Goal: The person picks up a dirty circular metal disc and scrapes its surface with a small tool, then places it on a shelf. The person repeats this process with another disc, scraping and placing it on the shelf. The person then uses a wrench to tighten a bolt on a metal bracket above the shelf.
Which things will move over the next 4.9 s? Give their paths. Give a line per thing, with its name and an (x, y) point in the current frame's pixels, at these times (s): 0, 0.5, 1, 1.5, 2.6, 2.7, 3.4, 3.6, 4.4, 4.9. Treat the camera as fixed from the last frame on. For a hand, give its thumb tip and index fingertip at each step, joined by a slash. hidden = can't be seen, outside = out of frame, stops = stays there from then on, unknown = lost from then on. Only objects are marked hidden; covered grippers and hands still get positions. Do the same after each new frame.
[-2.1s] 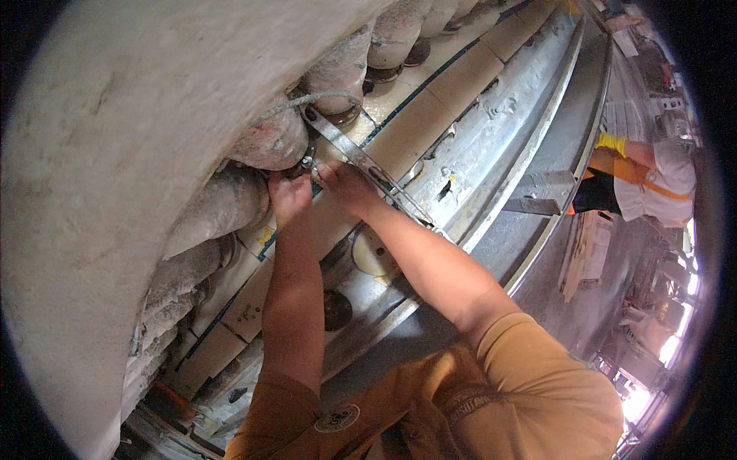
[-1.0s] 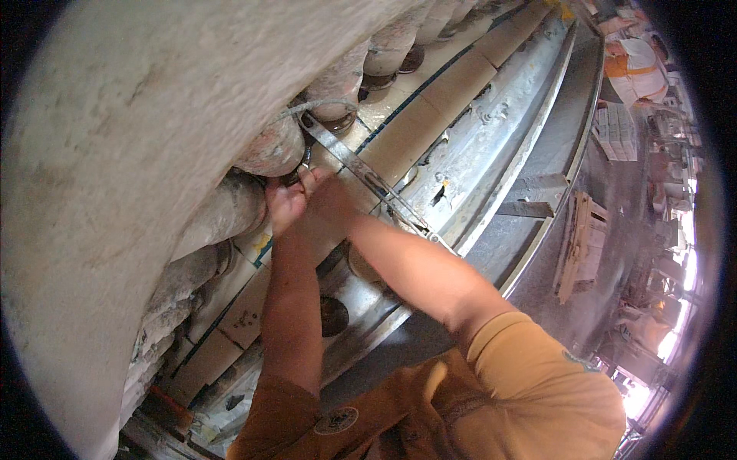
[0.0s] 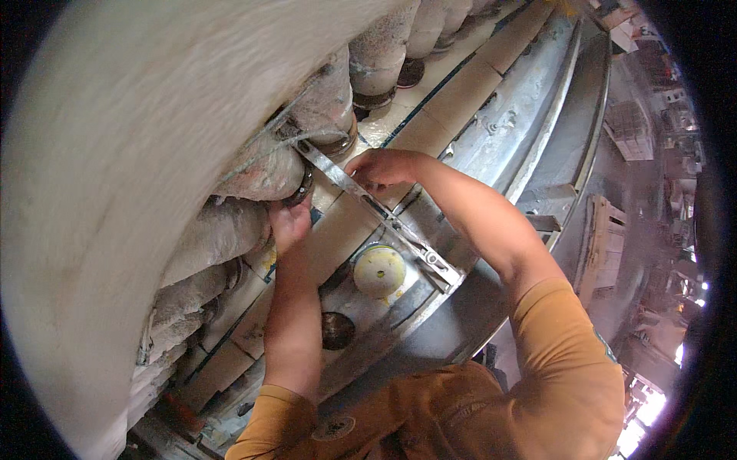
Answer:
small silver wrench: (354, 174) (315, 190) (313, 198) (315, 210) hidden hidden (320, 184) (316, 180) (325, 206) (316, 187)
right hand: (354, 183)/(348, 187) (330, 192)/(323, 192) (321, 203)/(321, 203) (321, 225)/(323, 228) (321, 239)/(310, 227) (322, 231)/(312, 221) (337, 169)/(332, 180) (325, 169)/(322, 172) (345, 203)/(330, 200) (333, 175)/(322, 174)

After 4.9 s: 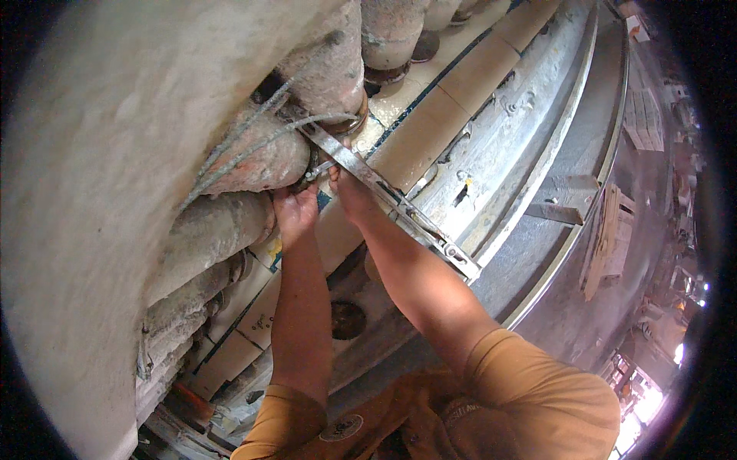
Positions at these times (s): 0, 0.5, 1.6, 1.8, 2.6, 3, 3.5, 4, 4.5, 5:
small silver wrench: (327, 167) (329, 191) (331, 167) (330, 162) (334, 169) (333, 168) (335, 182) (331, 160) (331, 162) (328, 189)
left hand: (278, 174)/(284, 159) (284, 178)/(303, 164) (278, 175)/(280, 161) (279, 174)/(282, 159) (279, 174)/(284, 160) (280, 173)/(284, 160) (279, 182)/(283, 164) (274, 173)/(283, 159) (277, 175)/(280, 159) (288, 175)/(307, 161)
right hand: (346, 154)/(335, 153) (345, 190)/(329, 183) (347, 157)/(344, 157) (338, 157)/(337, 153) (345, 173)/(339, 170) (350, 157)/(336, 165) (355, 180)/(340, 182) (345, 141)/(337, 156) (347, 147)/(341, 155) (344, 190)/(332, 185)

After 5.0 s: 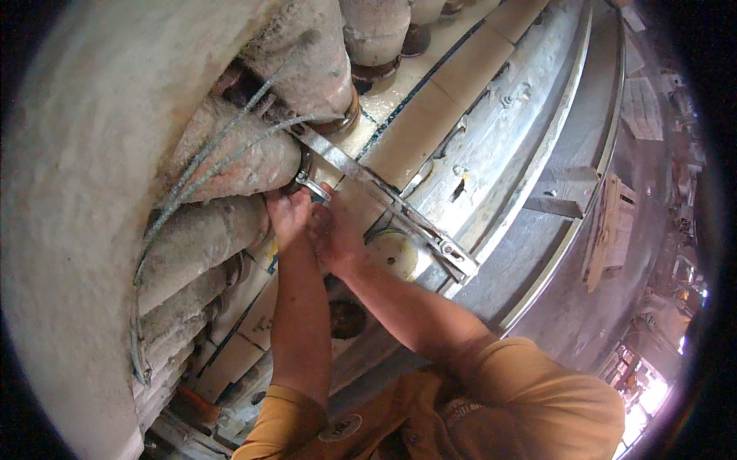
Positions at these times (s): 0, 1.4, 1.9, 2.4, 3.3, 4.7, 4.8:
small silver wrench: (318, 191) (319, 162) (317, 191) (322, 169) (327, 178) (330, 181) (328, 174)
left hand: (278, 179)/(296, 164) (266, 177)/(274, 161) (272, 189)/(282, 171) (265, 180)/(271, 164) stops
right hand: (334, 191)/(322, 186) (329, 144)/(325, 154) (335, 195)/(318, 190) (338, 161)/(330, 169) (344, 180)/(333, 180) (348, 185)/(335, 182) (346, 177)/(336, 175)

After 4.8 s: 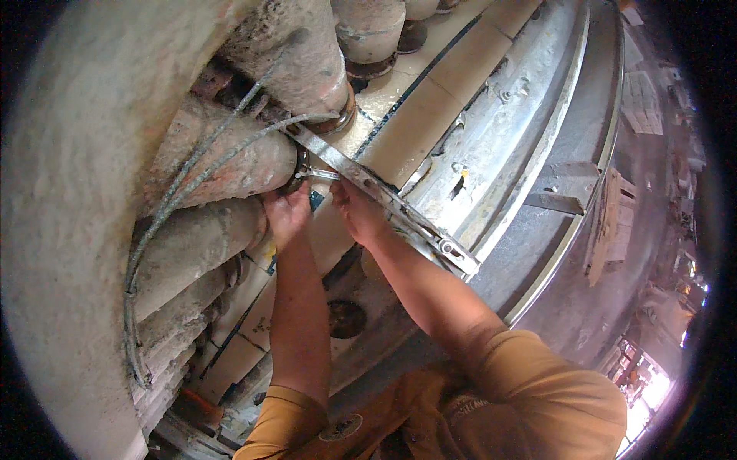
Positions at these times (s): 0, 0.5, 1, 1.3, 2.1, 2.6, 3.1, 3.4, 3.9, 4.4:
small silver wrench: (325, 174) (319, 169) (317, 158) (315, 156) (307, 204) (319, 181) (319, 176) (317, 183) (294, 206) (320, 181)
right hand: (343, 176)/(332, 174) (334, 165)/(337, 162) (326, 148)/(318, 155) (322, 140)/(312, 147) (324, 207)/(315, 204) (334, 191)/(329, 182) (334, 176)/(341, 171) (329, 183)/(325, 184) (303, 222)/(302, 219) (338, 184)/(339, 186)

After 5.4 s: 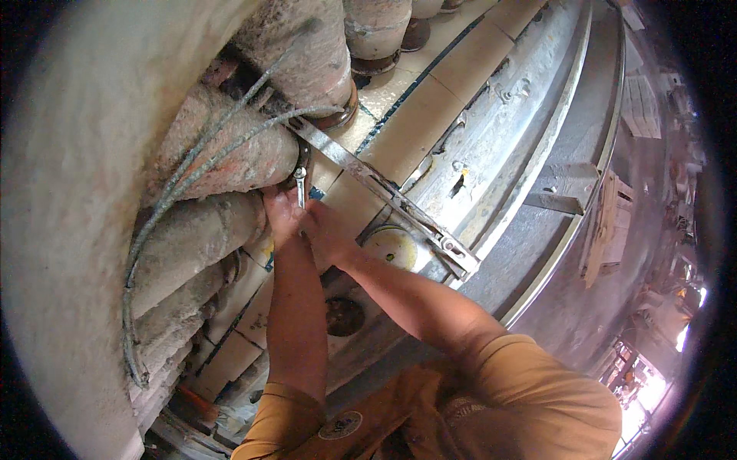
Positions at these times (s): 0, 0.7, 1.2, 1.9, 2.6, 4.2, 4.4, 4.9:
small silver wrench: (302, 193) (322, 175) (306, 199) (316, 181) (320, 179) (310, 190) (300, 194) (320, 176)
right hand: (301, 218)/(300, 216) (336, 185)/(333, 185) (308, 223)/(308, 218) (326, 199)/(326, 193) (337, 187)/(337, 185) (318, 203)/(322, 204) (299, 221)/(298, 221) (337, 189)/(341, 182)

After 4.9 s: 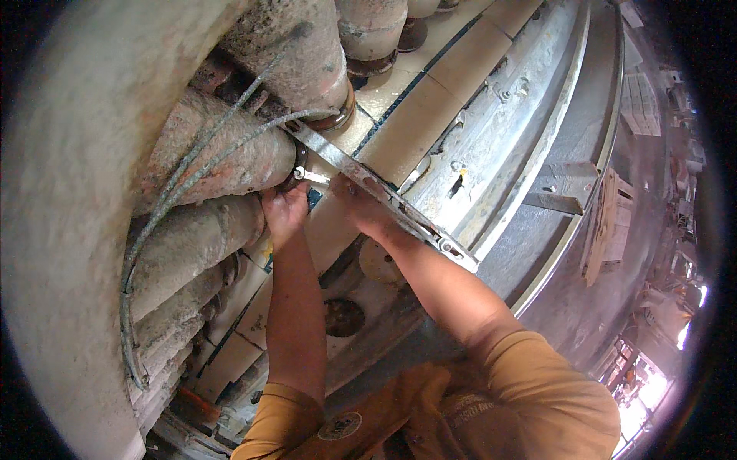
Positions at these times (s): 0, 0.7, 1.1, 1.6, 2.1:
small silver wrench: (318, 178) (311, 190) (316, 176) (303, 195) (313, 193)
right hand: (334, 191)/(338, 184) (318, 214)/(314, 217) (333, 182)/(336, 181) (309, 219)/(312, 218) (324, 219)/(320, 210)

